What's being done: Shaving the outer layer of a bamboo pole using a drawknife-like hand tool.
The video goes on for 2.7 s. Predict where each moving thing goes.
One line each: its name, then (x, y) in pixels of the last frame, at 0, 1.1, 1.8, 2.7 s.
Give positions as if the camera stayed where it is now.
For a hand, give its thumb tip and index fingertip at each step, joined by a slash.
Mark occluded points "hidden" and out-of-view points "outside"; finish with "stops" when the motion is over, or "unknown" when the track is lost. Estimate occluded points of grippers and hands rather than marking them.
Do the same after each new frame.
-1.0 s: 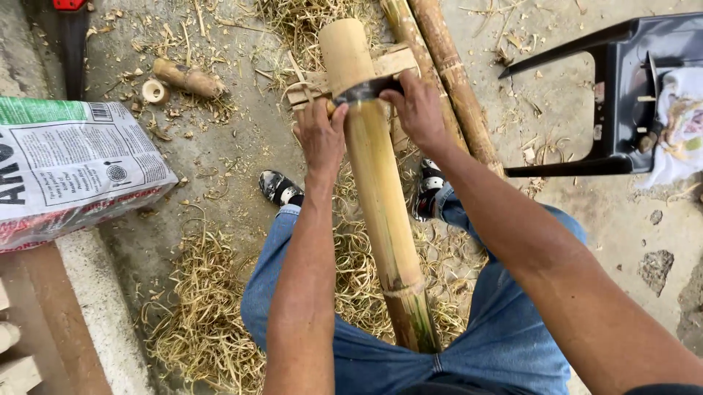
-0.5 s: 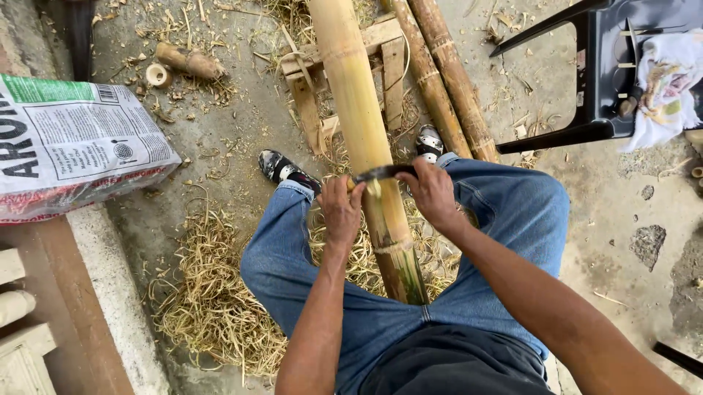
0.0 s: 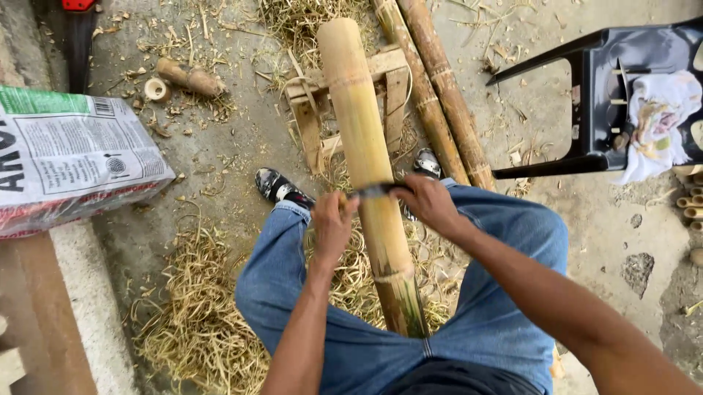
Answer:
curved dark shaving knife with yellow handle: (373, 191) (385, 228) (374, 166) (379, 214)
left hand: (357, 200)/(345, 205) (371, 239)/(358, 237) (357, 177)/(342, 175) (363, 225)/(350, 225)
right hand: (393, 193)/(401, 190) (408, 227)/(423, 232) (390, 166)/(408, 165) (396, 217)/(414, 215)

